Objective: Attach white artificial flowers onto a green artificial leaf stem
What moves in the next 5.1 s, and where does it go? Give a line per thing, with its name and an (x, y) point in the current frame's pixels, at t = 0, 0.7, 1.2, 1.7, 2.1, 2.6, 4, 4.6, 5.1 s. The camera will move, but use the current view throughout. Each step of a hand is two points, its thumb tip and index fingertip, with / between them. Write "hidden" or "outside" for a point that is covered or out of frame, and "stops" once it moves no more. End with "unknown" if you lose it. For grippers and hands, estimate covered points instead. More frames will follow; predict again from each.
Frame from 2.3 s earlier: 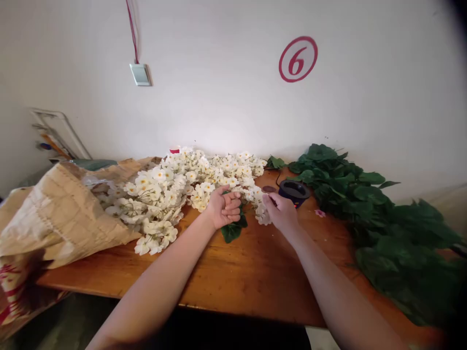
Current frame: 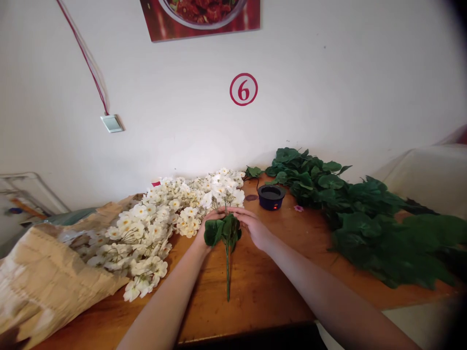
green artificial leaf stem: (226, 236) (227, 235) (207, 209) hidden hidden hidden hidden hidden hidden
bunch of white artificial flowers: (223, 196) (216, 196) (176, 192) hidden hidden hidden hidden hidden hidden
green artificial leaf stem: hidden hidden hidden hidden hidden (465, 243) (266, 221) (245, 235) (236, 238)
left hand: (228, 215)/(228, 211) (219, 209)/(220, 209) (189, 199)/(193, 198) (207, 211)/(212, 214) (212, 212)/(217, 216) (217, 213)/(220, 217) unknown
right hand: (234, 214)/(228, 209) (253, 200)/(243, 204) (226, 222)/(228, 230) unknown

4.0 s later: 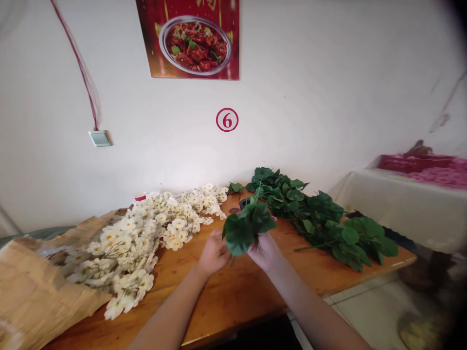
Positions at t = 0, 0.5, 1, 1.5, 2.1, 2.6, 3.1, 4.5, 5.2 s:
green artificial leaf stem: (247, 227) (228, 241) (220, 244) (208, 245) (206, 237) stops
bunch of white artificial flowers: hidden hidden hidden hidden (196, 223) (190, 215) (192, 216) (194, 218) (185, 215)
right hand: (248, 222)/(246, 221) (229, 253)/(233, 251) (237, 252)/(241, 249) (234, 240)/(233, 243) (203, 220)/(200, 223) (199, 204)/(196, 206) (202, 213)/(202, 219) unknown

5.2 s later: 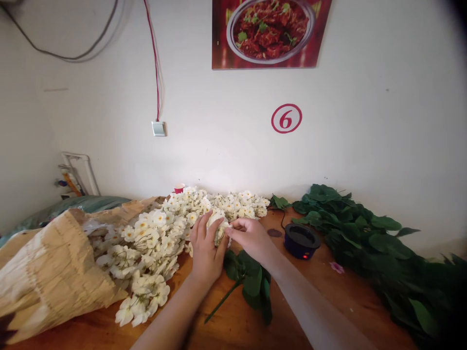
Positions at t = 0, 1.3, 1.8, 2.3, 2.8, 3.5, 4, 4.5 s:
bunch of white artificial flowers: (218, 227) (227, 231) (227, 232) (226, 230) (226, 232) (223, 238) (221, 242) (223, 246)
left hand: (224, 235)/(223, 221) (221, 232)/(224, 218) (220, 232)/(226, 218) (221, 228)/(225, 219) (224, 231)/(226, 235) (225, 231)/(222, 221) (223, 233)/(227, 228) (224, 244)/(231, 238)
right hand: (227, 229)/(228, 232) (234, 224)/(238, 232) (233, 224)/(241, 232) (231, 224)/(239, 233) (235, 228)/(241, 234) (227, 231)/(228, 234) (226, 231)/(225, 237) (229, 236)/(214, 235)

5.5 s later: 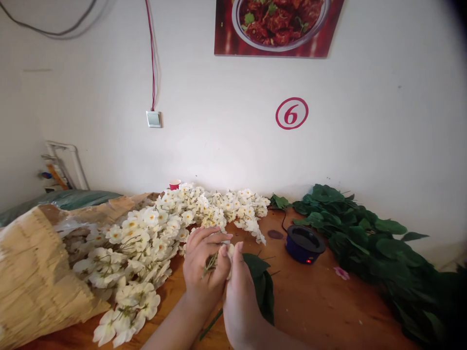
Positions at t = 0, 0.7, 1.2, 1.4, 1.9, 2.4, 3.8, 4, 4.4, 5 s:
bunch of white artificial flowers: (223, 257) (219, 264) (226, 250) (223, 249) (223, 255) (242, 245) (244, 234) stops
left hand: (222, 248)/(232, 252) (212, 248)/(228, 246) (236, 249)/(238, 235) (227, 240)/(237, 235) (231, 243)/(242, 235) (210, 235)/(227, 221) (198, 221)/(213, 231) stops
right hand: (235, 246)/(216, 244) (234, 245)/(202, 245) (230, 240)/(219, 247) (235, 235)/(211, 241) (232, 239)/(210, 242) (246, 223)/(237, 249) (238, 220)/(254, 239) stops

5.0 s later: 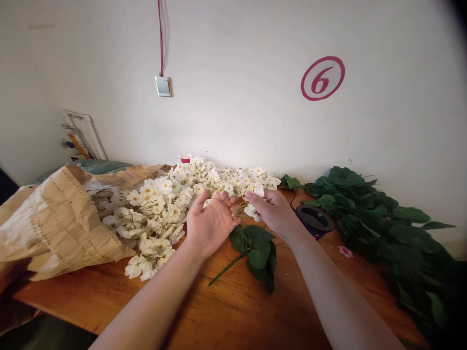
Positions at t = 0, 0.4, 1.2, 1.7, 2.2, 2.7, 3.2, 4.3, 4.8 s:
bunch of white artificial flowers: (252, 204) (252, 203) (256, 203) (259, 203) (259, 202) (260, 201) (259, 202) (235, 212) (233, 221)
left hand: (208, 189)/(223, 199) (208, 190)/(222, 199) (212, 191)/(225, 200) (211, 191)/(224, 200) (212, 191)/(224, 200) (212, 191)/(223, 200) (211, 191)/(223, 200) (231, 198)/(232, 219) (233, 207)/(222, 229)
right hand: (246, 193)/(260, 210) (247, 192)/(259, 210) (251, 190)/(267, 208) (252, 191)/(266, 209) (254, 190)/(271, 208) (255, 190)/(271, 207) (255, 188)/(269, 207) (233, 200)/(247, 223) (241, 206)/(231, 226)

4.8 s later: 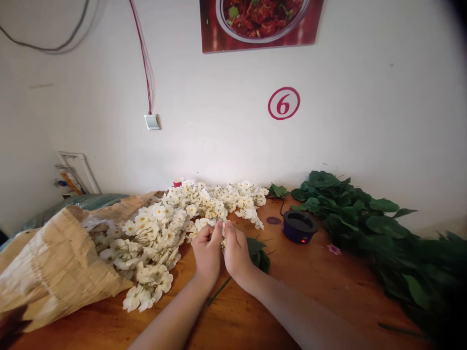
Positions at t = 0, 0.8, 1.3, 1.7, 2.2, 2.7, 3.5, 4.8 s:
green artificial leaf stem: (255, 258) (255, 258) (255, 258) (255, 258) (251, 260) (252, 260) (256, 260) (240, 287)
bunch of white artificial flowers: (223, 236) (224, 229) (218, 227) (223, 233) (294, 192) (297, 203) (307, 191) (297, 247)
left hand: (220, 224)/(213, 245) (219, 224)/(218, 244) (217, 226)/(220, 244) (211, 226)/(220, 239) (240, 234)/(239, 240) (241, 238)/(241, 242) (252, 247)/(254, 235) (276, 275)/(275, 272)
right hand: (228, 222)/(222, 241) (229, 218)/(227, 235) (220, 223)/(222, 239) (225, 216)/(230, 236) (293, 185)/(300, 199) (297, 194)/(301, 205) (308, 183)/(312, 196) (298, 232)/(296, 245)

